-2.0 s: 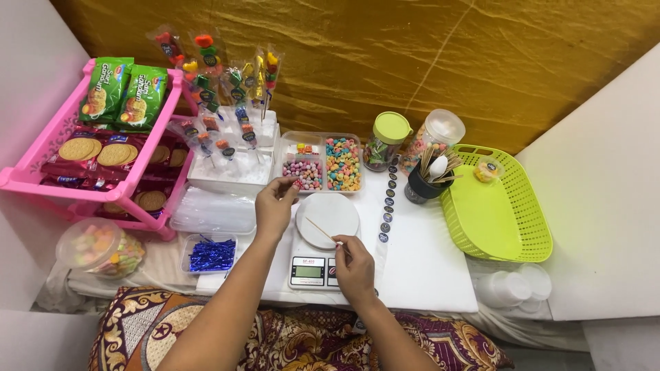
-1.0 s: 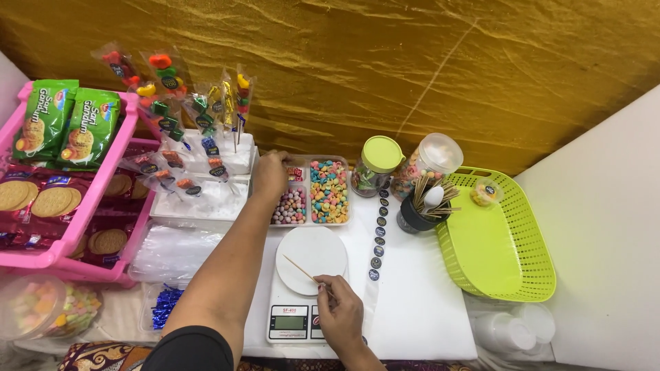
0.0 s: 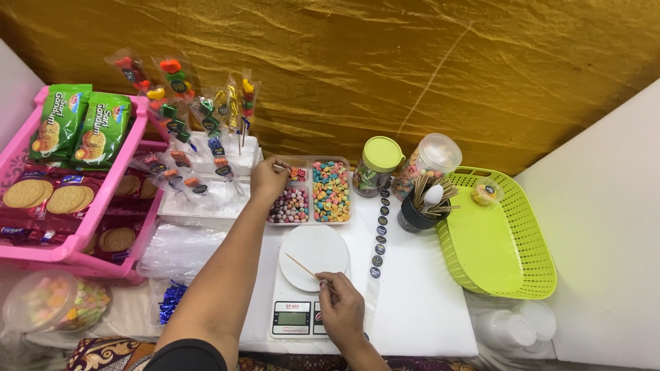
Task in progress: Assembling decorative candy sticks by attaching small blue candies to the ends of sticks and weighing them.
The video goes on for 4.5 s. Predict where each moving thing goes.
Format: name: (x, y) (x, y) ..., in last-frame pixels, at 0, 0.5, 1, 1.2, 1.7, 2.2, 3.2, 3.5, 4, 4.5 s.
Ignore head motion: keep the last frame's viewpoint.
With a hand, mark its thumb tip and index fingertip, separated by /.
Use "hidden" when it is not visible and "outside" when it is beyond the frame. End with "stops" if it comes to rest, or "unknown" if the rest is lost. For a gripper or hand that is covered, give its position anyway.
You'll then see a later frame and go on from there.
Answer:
small blue wrapped candy: hidden hidden hidden hidden hidden hidden (292, 207) (287, 234) (287, 246) (293, 252)
left hand: (285, 173)/(287, 171) (274, 168)/(276, 169) (279, 167)/(279, 168) (279, 165)/(282, 165) (285, 172)/(281, 174) (284, 182)/(292, 177) (287, 212)/(295, 201) (287, 241)/(284, 221) (285, 253)/(285, 238) (290, 259)/(285, 237)

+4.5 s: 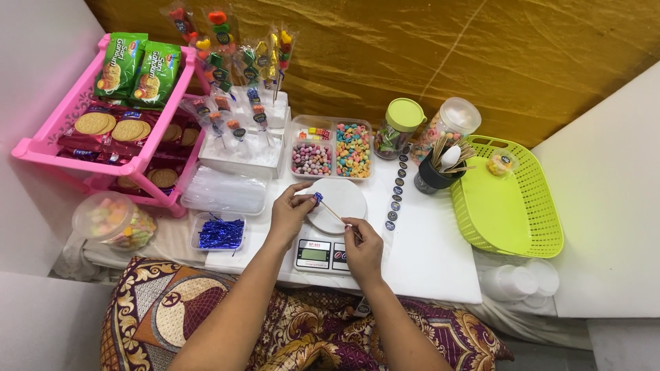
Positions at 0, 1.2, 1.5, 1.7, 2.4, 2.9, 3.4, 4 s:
small blue wrapped candy: (318, 197) (331, 206) stops
left hand: (315, 202)/(311, 184) (327, 210)/(320, 190) (332, 214)/(324, 193) stops

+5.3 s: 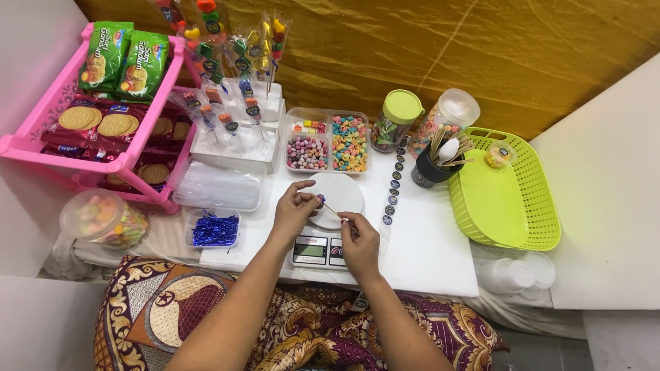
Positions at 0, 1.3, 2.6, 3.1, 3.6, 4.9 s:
left hand: (320, 201)/(314, 185) (324, 207)/(317, 191) (313, 204)/(312, 187) (314, 205)/(315, 189) (313, 207)/(310, 192) (315, 215)/(320, 193)

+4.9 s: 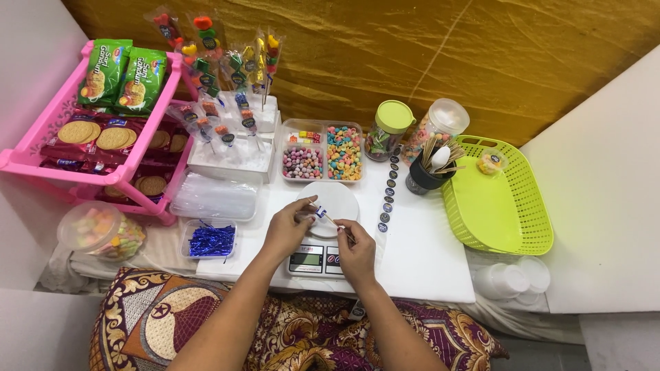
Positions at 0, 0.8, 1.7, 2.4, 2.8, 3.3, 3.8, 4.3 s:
thin wooden stick: (329, 220) (323, 209) stops
small blue wrapped candy: (321, 212) (305, 140) hidden hidden hidden hidden hidden hidden
left hand: (311, 223)/(316, 201) (298, 148)/(300, 142) (307, 127)/(307, 124) (301, 128)/(302, 131) (307, 127)/(310, 126) (303, 135)/(302, 136) (307, 140)/(306, 143) (302, 139)/(309, 133)

